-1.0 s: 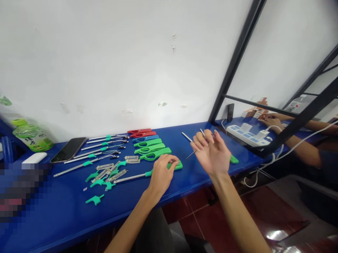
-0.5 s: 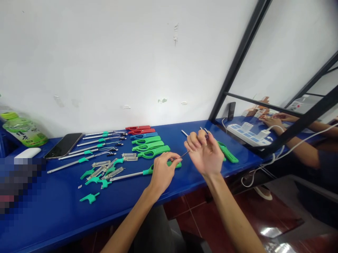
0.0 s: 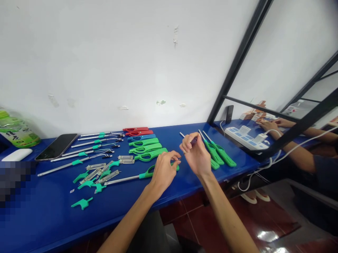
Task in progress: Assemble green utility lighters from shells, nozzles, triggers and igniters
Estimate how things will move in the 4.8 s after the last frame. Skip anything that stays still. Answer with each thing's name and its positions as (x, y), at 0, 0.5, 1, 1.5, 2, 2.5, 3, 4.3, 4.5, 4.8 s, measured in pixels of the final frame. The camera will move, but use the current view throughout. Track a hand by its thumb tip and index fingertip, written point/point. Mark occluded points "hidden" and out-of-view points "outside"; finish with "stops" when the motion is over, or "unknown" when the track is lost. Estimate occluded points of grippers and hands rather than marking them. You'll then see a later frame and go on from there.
small screwdriver with red and purple handle: (191, 144) (182, 152) (178, 155) stops
left hand: (179, 161)/(182, 160) (174, 165)/(178, 163) (167, 172)/(172, 166) (164, 174)/(172, 166) (165, 173)/(168, 170) (159, 175)/(168, 168) (156, 177)/(168, 168) stops
right hand: (198, 134)/(192, 144) (187, 141)/(179, 147) (175, 149)/(172, 146) (177, 148)/(170, 143) (177, 150)/(173, 143) (178, 148)/(172, 141) (176, 150)/(174, 144) (176, 149)/(171, 145) (174, 150)/(173, 146) (175, 149)/(172, 147)

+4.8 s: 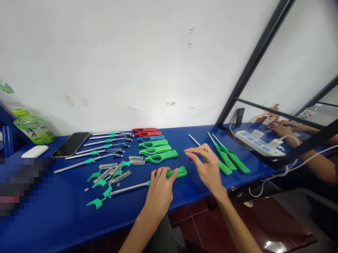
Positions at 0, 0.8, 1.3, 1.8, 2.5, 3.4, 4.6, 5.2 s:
small screwdriver with red and purple handle: (189, 159) (197, 151) (185, 162) stops
assembled green utility lighter: (155, 181) (156, 181) (176, 175) (209, 155) (211, 158) stops
green lighter shell, inner half: hidden hidden hidden hidden (161, 159) (162, 162) (154, 188) (155, 188)
left hand: (167, 179)/(178, 170) (163, 184)/(178, 171) (178, 184)/(191, 179) (128, 177)/(138, 175) (106, 179)/(107, 172) (106, 181)/(112, 175) (112, 175)/(119, 172) (95, 159)/(100, 156)
right hand: (190, 152)/(186, 151) (203, 150)/(206, 151) (202, 175)/(196, 170) (211, 162)/(212, 161) (165, 165)/(165, 155) (166, 166)/(163, 158) (170, 179)/(167, 175) (164, 194)/(160, 180)

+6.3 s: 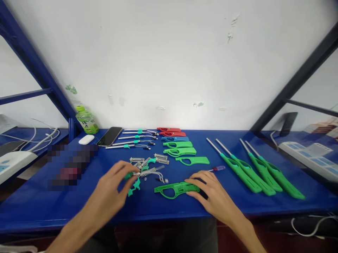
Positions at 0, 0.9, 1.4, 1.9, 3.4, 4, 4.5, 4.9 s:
metal nozzle with teal collar and wires: (130, 175) (143, 193) (145, 192) (148, 189) stops
left hand: (137, 174)/(141, 172) (152, 192)/(159, 189) (153, 193)/(159, 188) (156, 189)/(162, 185) (151, 188)/(160, 190) stops
right hand: (190, 191)/(185, 182) (190, 192)/(185, 183) (184, 206)/(181, 187) (184, 189)/(181, 186) (187, 191)/(184, 192) stops

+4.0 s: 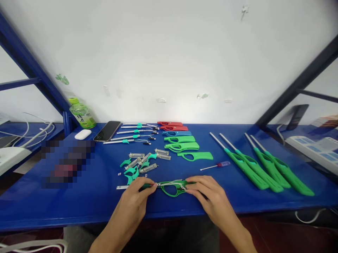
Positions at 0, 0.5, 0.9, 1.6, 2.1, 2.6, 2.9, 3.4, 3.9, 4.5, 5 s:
teal plastic trigger: hidden hidden hidden hidden (139, 168) (167, 187) (173, 189) stops
left hand: (149, 185)/(158, 188) (150, 185)/(159, 190) (150, 185)/(159, 188) (136, 173)/(141, 169) (140, 163)/(142, 168) (156, 184)/(160, 186) (164, 185)/(167, 188) (166, 185)/(169, 189) (160, 187)/(170, 186) (165, 186)/(169, 185) (164, 183)/(168, 184)

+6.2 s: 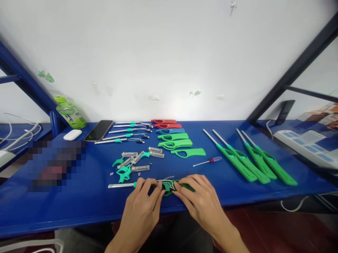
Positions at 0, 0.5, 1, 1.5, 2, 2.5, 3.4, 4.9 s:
left hand: (159, 188)/(164, 184) (154, 191)/(163, 184) (155, 192)/(162, 183) (155, 191)/(162, 183) (156, 192)/(162, 183) (159, 191)/(162, 183) (150, 191)/(156, 179) (114, 164)/(117, 161)
right hand: (177, 191)/(174, 189) (178, 186)/(176, 190) (178, 188)/(175, 190) (175, 186)/(172, 190) (177, 187)/(176, 190) (177, 187)/(175, 189) (188, 188)/(183, 180) (142, 152)/(141, 152)

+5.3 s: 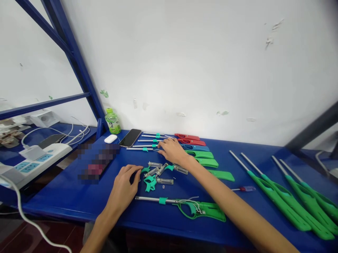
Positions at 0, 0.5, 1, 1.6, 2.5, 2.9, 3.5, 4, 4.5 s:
clear plastic gas tank: (155, 164) (155, 163) (159, 151) (216, 187) (208, 191) (200, 193) (198, 196) (198, 198) (198, 202)
tiny metal clip: (164, 187) (164, 187) (164, 187) (168, 185) (176, 181) (187, 188) (190, 193) (191, 195) hidden
left hand: (141, 170)/(144, 169) (142, 171)/(144, 170) (150, 176)/(152, 176) (165, 180)/(165, 186) (174, 182)/(178, 183) (183, 185)/(188, 190) (191, 188)/(191, 187) (193, 190)/(191, 190) (192, 195)/(178, 194)
right hand: (159, 152)/(160, 148) (157, 162)/(159, 161) (160, 153)/(161, 151) (216, 191)/(211, 187) (208, 192)/(203, 188) (201, 194)/(194, 189) (201, 197)/(193, 190) (202, 199)/(194, 192) (207, 200)/(193, 192)

